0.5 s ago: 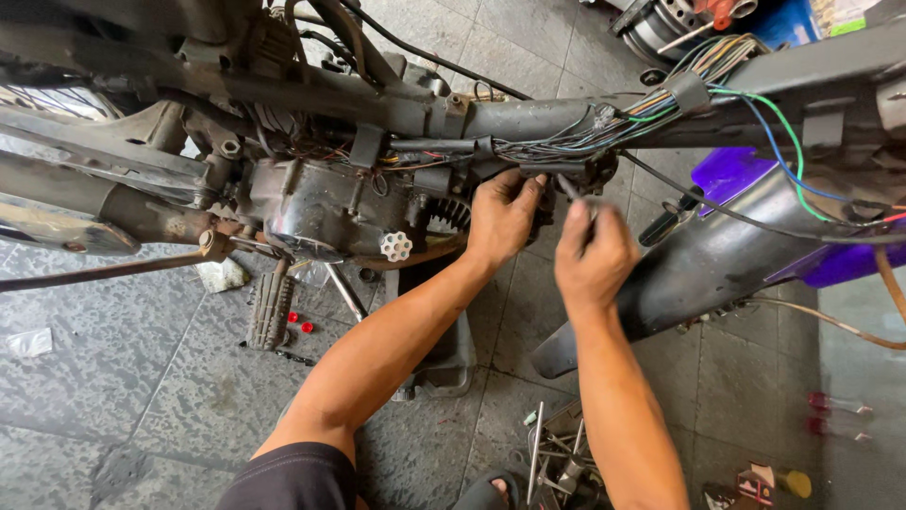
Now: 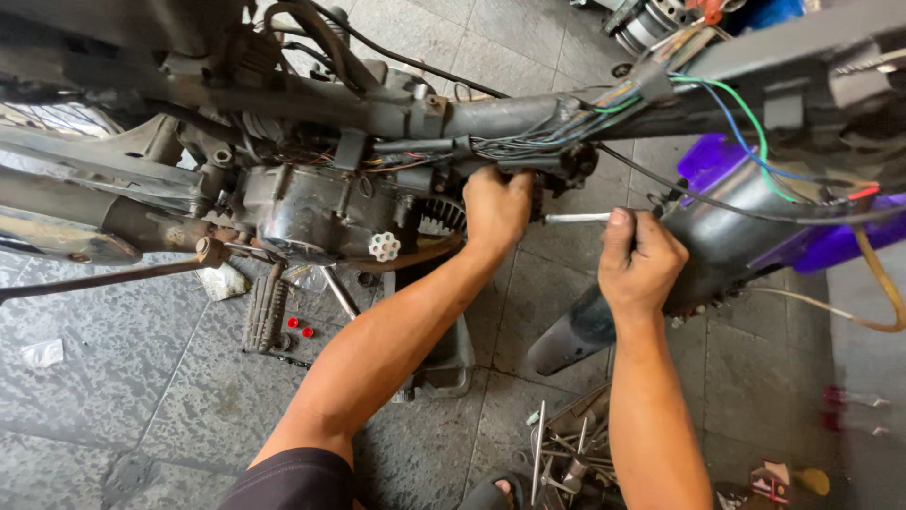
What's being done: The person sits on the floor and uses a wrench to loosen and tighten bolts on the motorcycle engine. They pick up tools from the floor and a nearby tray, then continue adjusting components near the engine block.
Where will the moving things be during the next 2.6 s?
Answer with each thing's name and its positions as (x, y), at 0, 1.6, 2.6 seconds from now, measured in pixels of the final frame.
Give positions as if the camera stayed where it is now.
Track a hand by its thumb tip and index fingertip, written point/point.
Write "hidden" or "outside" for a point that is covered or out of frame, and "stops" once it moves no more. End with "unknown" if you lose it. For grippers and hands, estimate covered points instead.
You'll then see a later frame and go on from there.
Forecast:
silver metal wrench: (589, 217) (637, 360) hidden
right hand: (617, 209)/(614, 220) (628, 309)/(642, 339) (487, 472)/(478, 468)

